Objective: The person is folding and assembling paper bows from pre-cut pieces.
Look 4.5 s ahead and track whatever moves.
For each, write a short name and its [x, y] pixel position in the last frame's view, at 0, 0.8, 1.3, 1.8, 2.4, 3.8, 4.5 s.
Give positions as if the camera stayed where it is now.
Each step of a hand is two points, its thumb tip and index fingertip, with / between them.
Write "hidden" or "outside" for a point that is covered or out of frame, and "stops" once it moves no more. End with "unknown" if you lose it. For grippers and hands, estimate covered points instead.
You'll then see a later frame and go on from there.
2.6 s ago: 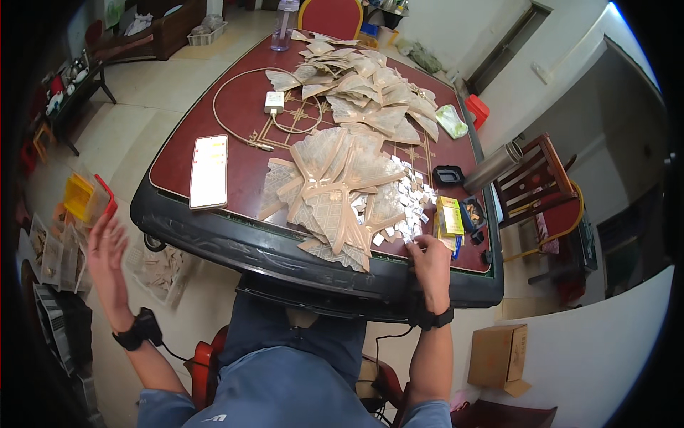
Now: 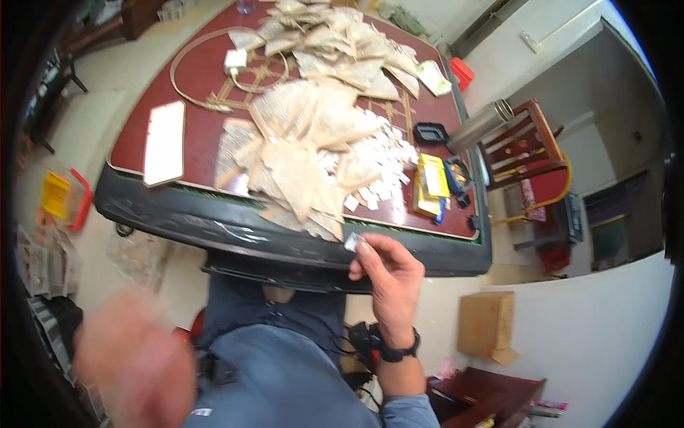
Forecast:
small white-backed adhesive tab: [353, 242] [322, 250] [320, 253] [316, 258] [316, 257] [273, 253] [335, 235]
left hand: [198, 308]/[198, 285] [315, 260]/[318, 241] [314, 265]/[319, 245] [305, 265]/[314, 250] [308, 263]/[318, 250] [265, 246]/[274, 244] [314, 166]/[300, 131]
right hand: [358, 247]/[354, 235] [328, 253]/[331, 246] [326, 257]/[327, 251] [321, 261]/[316, 255] [321, 262]/[315, 255] [337, 287]/[335, 276] [344, 239]/[336, 228]

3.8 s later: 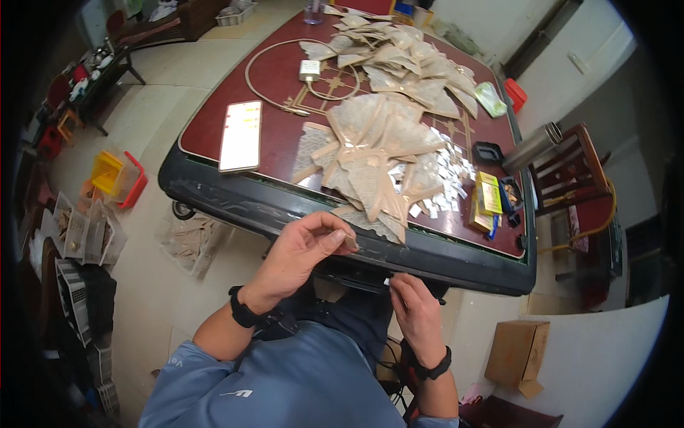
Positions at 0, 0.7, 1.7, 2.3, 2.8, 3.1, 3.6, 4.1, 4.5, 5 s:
beige lace bow piece: [369, 153] [374, 156] [366, 239] [356, 246] [115, 214] hidden hidden hidden hidden hidden
small white-backed adhesive tab: [351, 244] [404, 239] [370, 244] hidden hidden hidden hidden hidden hidden hidden
small white-backed adhesive tab: hidden hidden hidden hidden [436, 225] [432, 218] [390, 253] [390, 244] [388, 249] [385, 248]
left hand: [345, 237]/[352, 237] [393, 176]/[384, 145] [358, 243]/[374, 230] [356, 250]/[364, 233] [109, 221]/[117, 213] [124, 211]/[126, 208] [381, 251]/[389, 240] [383, 247]/[389, 235] [384, 255]/[391, 241] [379, 250]/[388, 241]
right hand: [396, 288]/[397, 278] [412, 243]/[406, 234] [382, 248]/[392, 227] [418, 243]/[420, 229] [439, 228]/[447, 219] [436, 220]/[442, 220] [395, 259]/[395, 256] [400, 249]/[403, 243] [395, 248]/[393, 243] [391, 250]/[387, 244]

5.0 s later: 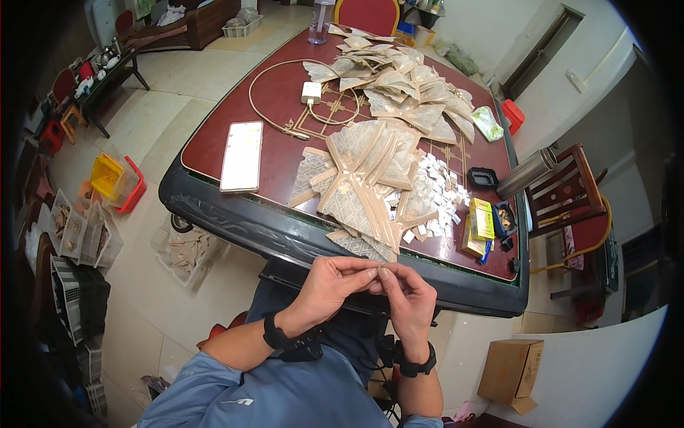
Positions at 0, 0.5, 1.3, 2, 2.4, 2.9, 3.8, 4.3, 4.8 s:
small white-backed adhesive tab: [378, 271] [381, 272] [381, 279] [379, 282] [380, 277] [383, 279] [381, 283] [377, 278] [381, 285]
left hand: [372, 273]/[381, 264] [374, 274]/[382, 267] [374, 282]/[379, 276] [373, 283]/[377, 279] [374, 277]/[384, 272] [375, 281]/[383, 273] [374, 284]/[382, 278] [373, 281]/[380, 278] [371, 289]/[378, 281]
right hand: [384, 273]/[381, 267] [386, 273]/[382, 267] [384, 283]/[380, 278] [382, 288]/[378, 281] [383, 286]/[381, 273] [387, 285]/[385, 272] [385, 287]/[384, 276] stops

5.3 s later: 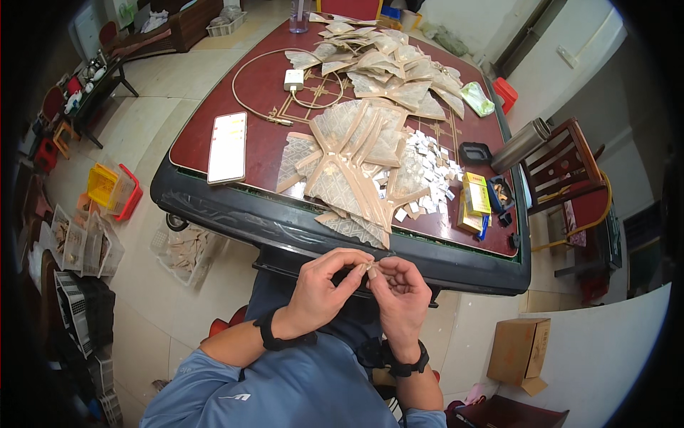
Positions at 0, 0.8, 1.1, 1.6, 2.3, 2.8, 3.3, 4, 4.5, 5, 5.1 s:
beige lace bow piece: [339, 156] [339, 156] [339, 156] [339, 156] [345, 165] [326, 177] [357, 251] [248, 226] [120, 231] hidden hidden
small white-backed adhesive tab: [371, 266] [367, 254] [365, 260] [374, 246] [385, 239] [411, 259] [371, 252] hidden hidden hidden hidden
small white-backed adhesive tab: hidden hidden hidden hidden hidden hidden hidden hidden [415, 208] [394, 243] [384, 245]
left hand: [363, 269]/[366, 259] [359, 248]/[365, 247] [358, 255]/[363, 254] [366, 256]/[373, 249] [351, 177]/[323, 148] [333, 195]/[331, 163] [353, 264]/[369, 231] [251, 228]/[251, 216] [117, 236]/[116, 245] [347, 245]/[354, 231] [371, 249]/[378, 236]
right hand: [373, 272]/[381, 259] [411, 288]/[408, 279] [410, 292]/[404, 281] [395, 250]/[379, 244] [398, 243]/[397, 237] [409, 257]/[412, 245] [378, 251]/[393, 219] [425, 244]/[429, 234] [416, 208]/[424, 207] [401, 239]/[400, 237] [391, 246]/[391, 243]

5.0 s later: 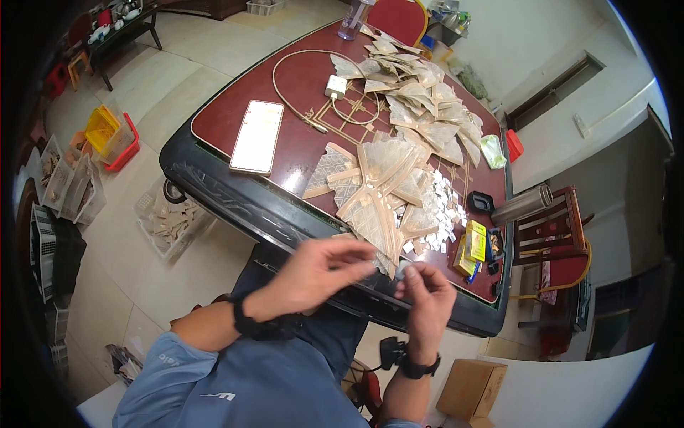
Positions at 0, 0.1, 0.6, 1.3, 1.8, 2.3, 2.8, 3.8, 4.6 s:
small white-backed adhesive tab: [403, 272] [395, 273] [385, 265] [381, 270] [380, 271] [378, 274] [378, 277] [375, 280] [393, 285]
left hand: [369, 267]/[375, 255] [386, 274]/[392, 264] [374, 275]/[381, 262] [374, 277]/[380, 267] [375, 277]/[382, 267] [373, 275]/[376, 272] [372, 280]/[375, 276] [373, 285]/[374, 277] [392, 288]/[394, 286]
right hand: [411, 270]/[408, 267] [402, 275]/[400, 271] [390, 271]/[390, 267] [384, 274]/[380, 269] [383, 274]/[378, 268] [380, 280]/[376, 275] [379, 283]/[375, 278] [381, 286]/[372, 274] [409, 286]/[389, 279]

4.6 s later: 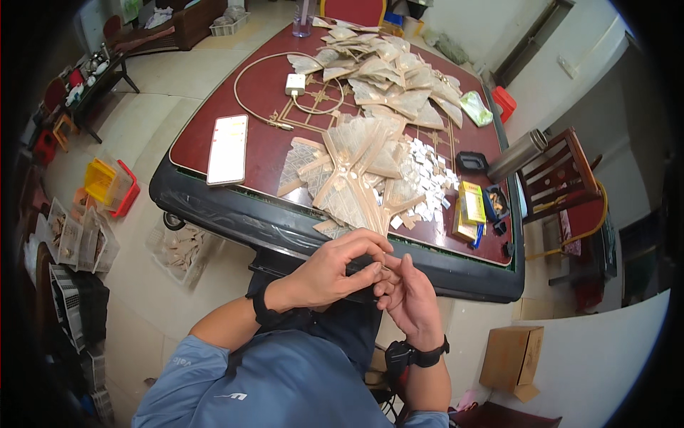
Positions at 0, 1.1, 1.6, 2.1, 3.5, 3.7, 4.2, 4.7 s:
beige lace bow piece: [348, 173] [352, 181] [367, 234] [368, 247] [348, 250] [348, 255] [113, 225] hidden
small white-backed adhesive tab: [382, 264] [404, 243] [402, 228] [418, 253] [352, 257] [354, 261] hidden hidden
small white-backed adhesive tab: hidden hidden hidden hidden hidden hidden [406, 229] [416, 219]
left hand: [377, 267]/[380, 265] [330, 175]/[328, 163] [379, 230]/[355, 186] [375, 248]/[369, 226] [340, 240]/[361, 245] [350, 253]/[363, 247] [110, 221]/[113, 211] [125, 201]/[129, 187]
right hand: [401, 263]/[380, 259] [410, 247]/[407, 235] [411, 234]/[407, 225] [425, 257]/[421, 249] [363, 263]/[374, 246] [360, 264]/[366, 256] [408, 232]/[416, 225] [417, 224]/[424, 222]

